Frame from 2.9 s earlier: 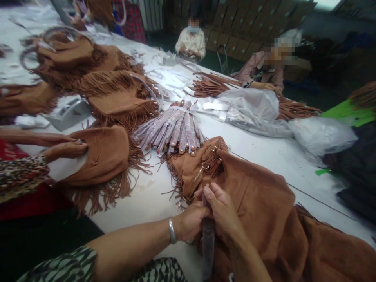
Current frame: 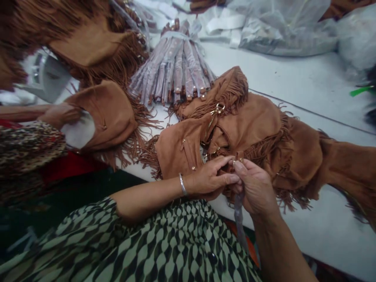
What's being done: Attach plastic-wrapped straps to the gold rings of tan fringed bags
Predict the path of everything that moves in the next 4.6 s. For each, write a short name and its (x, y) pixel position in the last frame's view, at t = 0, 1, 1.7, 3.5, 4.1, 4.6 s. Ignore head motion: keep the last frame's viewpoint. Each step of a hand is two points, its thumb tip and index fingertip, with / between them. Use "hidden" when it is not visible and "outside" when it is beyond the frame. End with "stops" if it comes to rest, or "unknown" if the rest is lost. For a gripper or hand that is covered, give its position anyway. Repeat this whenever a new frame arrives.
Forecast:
plastic-wrapped strap: (239, 215) (269, 212) (235, 206) (269, 209) (260, 222) (265, 223)
tan fringed bag: (183, 150) (208, 175) (175, 158) (183, 171) stops
left hand: (240, 178)/(241, 163) (242, 161)/(234, 166) (214, 158)/(206, 157) (223, 184)/(217, 180) (223, 187)/(218, 182) (226, 199)/(225, 194)
right hand: (234, 161)/(232, 164) (238, 165)/(240, 164) (204, 152)/(220, 158) (234, 195)/(243, 202) (229, 191)/(232, 199) (229, 196)/(238, 196)

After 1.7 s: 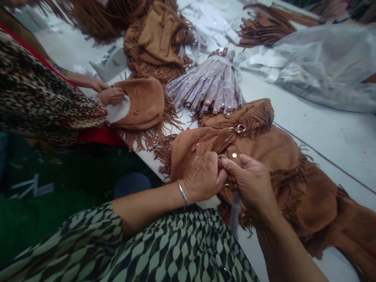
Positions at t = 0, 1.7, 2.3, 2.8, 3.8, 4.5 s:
plastic-wrapped strap: (236, 211) (265, 228) (253, 240) (258, 241) (264, 224) (312, 168)
tan fringed bag: (193, 155) (195, 166) (193, 164) (194, 165) (192, 164) (199, 163)
left hand: (225, 168)/(218, 165) (227, 195)/(221, 190) (225, 198)/(221, 193) (224, 210)/(224, 206) (228, 213)/(222, 203) (250, 194)/(241, 190)
right hand: (222, 157)/(232, 168) (236, 204)/(241, 216) (231, 201)/(231, 211) (230, 204)/(238, 210) (234, 199)/(239, 205) (252, 181)/(252, 183)

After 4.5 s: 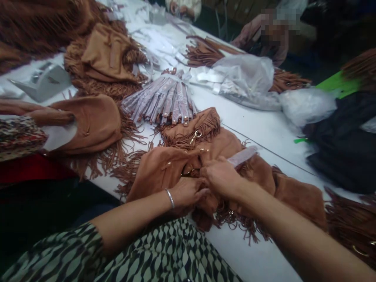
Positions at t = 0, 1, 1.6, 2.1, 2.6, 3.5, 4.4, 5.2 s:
plastic-wrapped strap: (241, 157) (205, 173) (203, 170) (212, 189) (223, 215) (221, 208) (218, 204) (220, 204)
tan fringed bag: (162, 174) (159, 177) (159, 177) (159, 177) (159, 177) (161, 186) stops
left hand: (208, 192)/(203, 190) (201, 134)/(204, 144) (213, 148)/(206, 156) (219, 169)/(216, 182) unknown
right hand: (205, 180)/(206, 181) (220, 206)/(218, 188) (202, 196)/(199, 194) (229, 189)/(222, 188) (223, 164)/(218, 164) (211, 165)/(208, 173) (197, 174)/(199, 178) (204, 170)/(208, 178)

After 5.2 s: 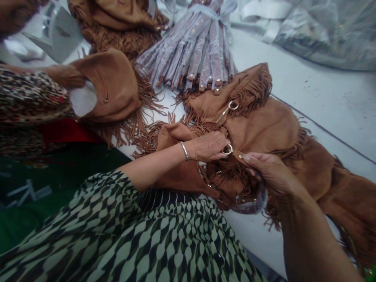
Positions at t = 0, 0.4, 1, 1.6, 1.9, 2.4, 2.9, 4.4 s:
plastic-wrapped strap: (260, 201) (259, 197) (251, 201) (253, 194) (257, 195) (248, 189) stops
left hand: (227, 156)/(227, 147) (227, 158)/(225, 150) (224, 157)/(225, 148) (222, 159)/(225, 154) (219, 157)/(219, 150) (220, 161)/(219, 153) (225, 163)/(221, 154) (218, 168)/(218, 164)
right hand: (242, 156)/(244, 166) (230, 160)/(234, 167) (231, 156)/(230, 162) (231, 151)/(235, 156) (232, 150)/(237, 155) (229, 145)/(235, 150) (232, 143)/(233, 142) (223, 162)/(228, 161)

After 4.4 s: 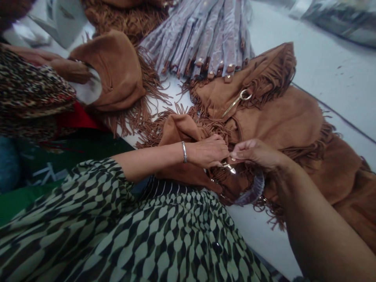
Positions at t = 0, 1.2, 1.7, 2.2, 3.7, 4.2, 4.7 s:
plastic-wrapped strap: (257, 189) (266, 168) hidden hidden hidden hidden hidden
tan fringed bag: (182, 157) (187, 155) (160, 11) outside stops
left hand: (223, 164)/(224, 159) (176, 149)/(171, 152) unknown
right hand: (230, 158)/(235, 157) (247, 188)/(246, 183) unknown

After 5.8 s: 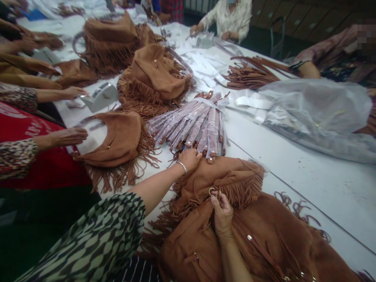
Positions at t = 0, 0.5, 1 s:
tan fringed bag: (214, 249) (213, 251) outside
plastic-wrapped strap: (193, 135) (190, 166) (170, 231)
left hand: (202, 155)/(197, 158) (181, 194)/(180, 204) (153, 264)/(155, 253)
right hand: (212, 196)/(212, 193) (212, 204)/(227, 195) (169, 220)/(169, 221)

